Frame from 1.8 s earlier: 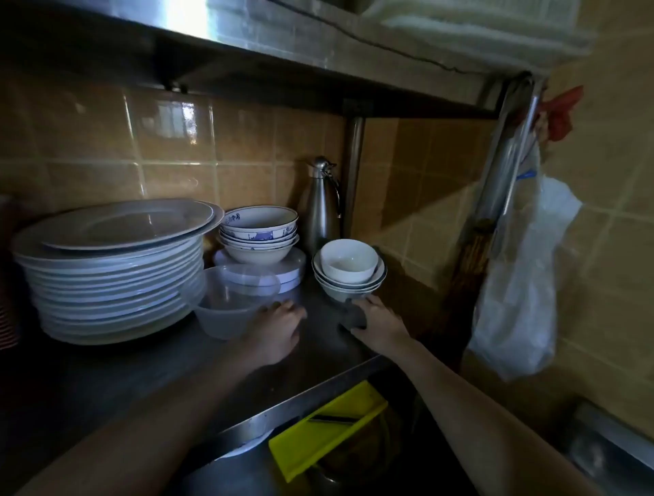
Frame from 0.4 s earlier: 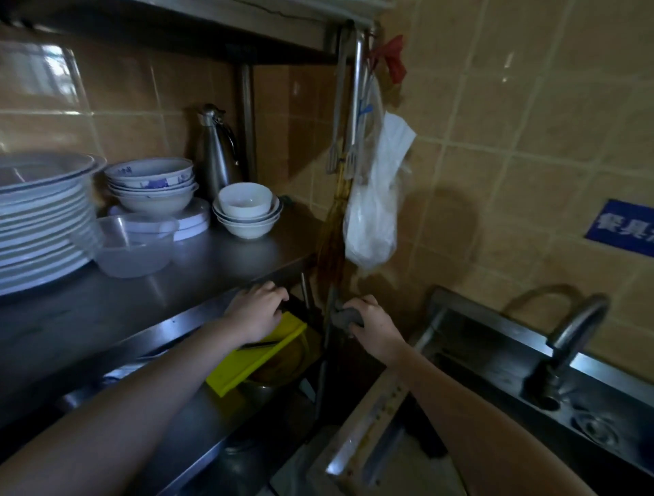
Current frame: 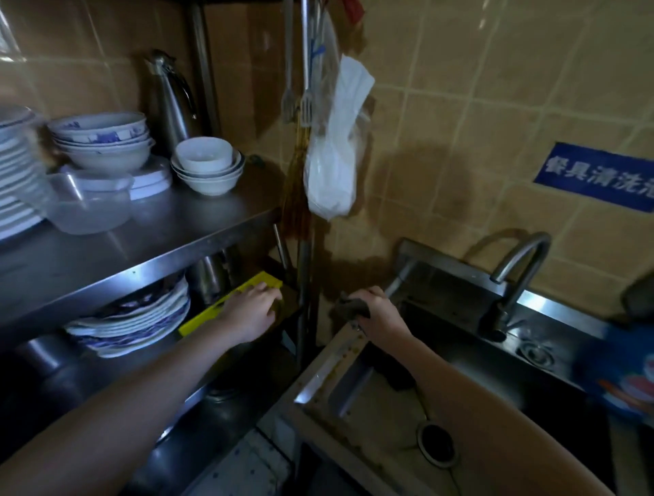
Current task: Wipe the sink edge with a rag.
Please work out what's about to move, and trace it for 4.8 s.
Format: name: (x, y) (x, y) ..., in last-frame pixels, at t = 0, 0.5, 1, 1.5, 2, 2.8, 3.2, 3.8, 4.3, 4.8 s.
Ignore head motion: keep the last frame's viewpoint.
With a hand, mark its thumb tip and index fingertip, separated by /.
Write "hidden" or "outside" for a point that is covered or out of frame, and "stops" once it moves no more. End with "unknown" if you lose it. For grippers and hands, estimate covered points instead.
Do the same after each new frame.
dark gray-brown rag: (354, 307) (359, 354) (308, 393) (303, 391) (317, 377) (337, 355) (317, 388) (329, 370) (357, 337) (353, 340)
left hand: (274, 307)/(281, 294) (281, 369)/(287, 352) (258, 389)/(267, 368) (246, 416)/(254, 394) (279, 398)/(278, 385) (275, 390)/(273, 380) (275, 385)/(275, 375) (285, 382)/(283, 372) (307, 376)/(306, 357) (327, 355)/(327, 345)
right hand: (355, 317)/(346, 308) (365, 365)/(357, 344) (314, 404)/(304, 382) (306, 394)/(302, 375) (318, 389)/(315, 373) (341, 362)/(335, 347) (318, 385)/(311, 373) (330, 376)/(324, 359) (358, 340)/(355, 324) (355, 344)/(351, 331)

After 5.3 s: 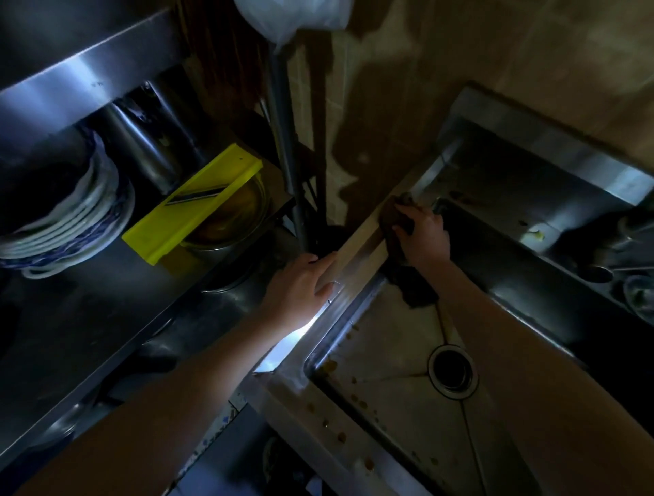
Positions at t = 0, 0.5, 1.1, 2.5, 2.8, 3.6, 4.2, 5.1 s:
dark gray-brown rag: (396, 219) (399, 213) (410, 192) (474, 191) (515, 222) (506, 225) (491, 219) (450, 184)
left hand: (332, 282)/(334, 252) (354, 256)/(353, 230) (376, 237)/(382, 211) (398, 214)/(406, 208) (400, 214)/(408, 205) (404, 219)/(405, 209) (402, 221)/(408, 207) (379, 222)/(378, 214)
right hand: (397, 225)/(396, 203) (402, 221)/(401, 201) (412, 204)/(411, 182) (455, 198)/(452, 181) (495, 220)/(496, 203) (499, 235)/(502, 211) (479, 210)/(475, 198) (440, 174)/(432, 166)

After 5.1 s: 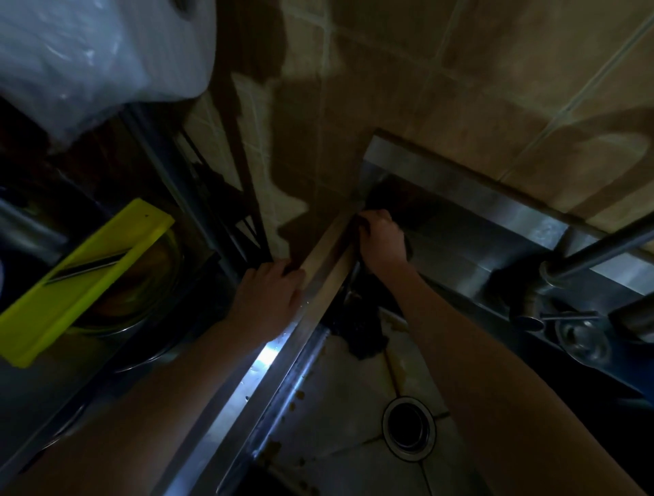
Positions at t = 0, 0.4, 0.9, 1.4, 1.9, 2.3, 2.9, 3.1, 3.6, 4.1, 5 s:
dark gray-brown rag: (376, 233) (343, 264) (333, 259) (254, 382) (208, 469) outside outside outside outside outside outside
left hand: (300, 289)/(301, 277) (293, 299)/(298, 272) (227, 362)/(227, 329) (168, 460)/(182, 417) outside/(135, 468) outside/(140, 486) outside/(166, 460) outside/(161, 461) outside/(183, 481) outside outside
right hand: (364, 224)/(356, 214) (340, 273)/(329, 258) (326, 262)/(326, 244) (259, 397)/(244, 363) (216, 482)/(197, 451) outside outside outside outside outside outside

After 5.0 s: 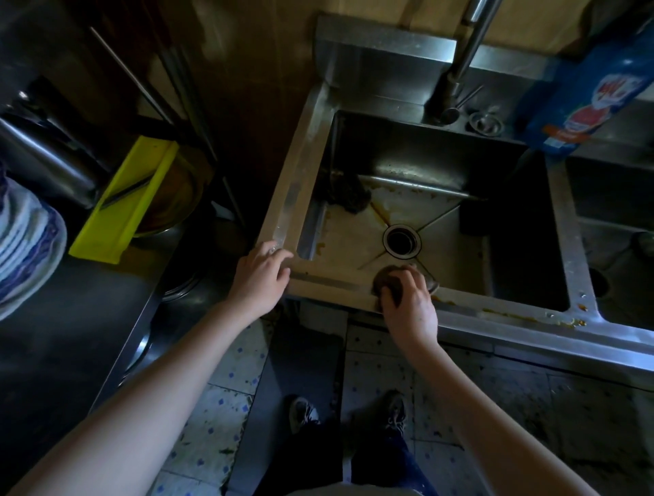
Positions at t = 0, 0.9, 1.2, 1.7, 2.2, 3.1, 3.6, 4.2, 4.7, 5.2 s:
dark gray-brown rag: (391, 283) (337, 275) (387, 287) (327, 272) (387, 283) (440, 296) (517, 315) (535, 317) (552, 321) (586, 330)
left hand: (287, 267)/(291, 254) (277, 280)/(277, 263) (278, 281)/(280, 267) (268, 290)/(270, 271) (302, 288)/(303, 272) (367, 296)/(366, 277) (413, 303)/(406, 282) (448, 303)/(440, 284) (464, 294)/(454, 278) (474, 297)/(466, 282)
right hand: (387, 290)/(391, 277) (325, 284)/(327, 264) (376, 295)/(391, 272) (307, 286)/(313, 263) (381, 295)/(387, 274) (420, 303)/(427, 284) (511, 324)/(517, 308) (522, 330)/(526, 311) (549, 339)/(547, 319) (579, 346)/(582, 324)

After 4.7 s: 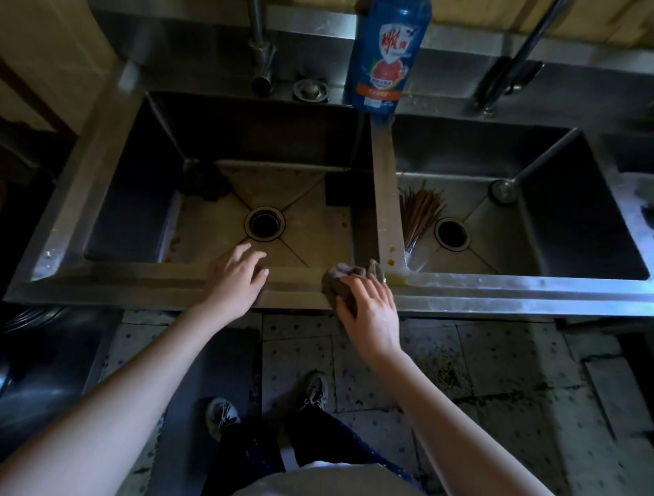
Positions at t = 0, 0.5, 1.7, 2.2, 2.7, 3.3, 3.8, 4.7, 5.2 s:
dark gray-brown rag: (346, 281) (380, 284) (382, 243) (388, 265) (382, 220) (386, 207) (380, 168) (374, 153) (375, 133)
left hand: (266, 269)/(264, 254) (273, 271)/(273, 257) (306, 282)/(292, 274) (316, 292)/(303, 282) (327, 295)/(312, 284) (370, 266)/(347, 255) (380, 246)/(360, 240) (366, 242)/(353, 234) (369, 240)/(353, 234)
right hand: (342, 300)/(344, 280) (375, 301)/(377, 279) (393, 249)/(374, 239) (396, 282)/(374, 274) (391, 230)/(372, 223) (394, 222)/(378, 214) (392, 173)/(376, 169) (388, 157)/(376, 159) (392, 138)/(371, 137)

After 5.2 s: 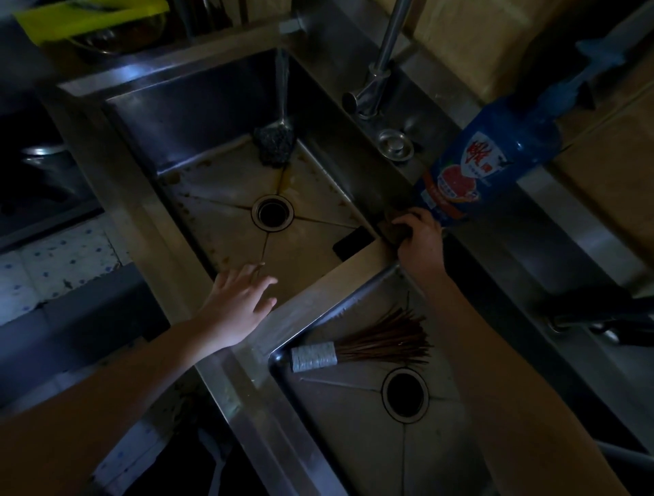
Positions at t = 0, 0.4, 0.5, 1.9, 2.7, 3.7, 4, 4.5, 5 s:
dark gray-brown rag: (401, 226) (337, 273) (319, 286) (240, 317) (168, 225) (122, 151) (106, 124) (110, 107) (104, 120)
left hand: (273, 298)/(273, 279) (266, 300)/(266, 281) (263, 299)/(263, 280) (149, 237)/(167, 224) (137, 188)/(153, 176) (65, 104)/(78, 88) (61, 80)/(76, 66) (69, 67)/(87, 58) (77, 68)/(92, 58)
right hand: (411, 245)/(395, 225) (354, 294)/(334, 275) (335, 302)/(315, 281) (231, 334)/(242, 308) (162, 240)/(169, 221) (116, 163)/(123, 144) (101, 135)/(108, 118) (104, 105)/(121, 105) (94, 130)/(106, 117)

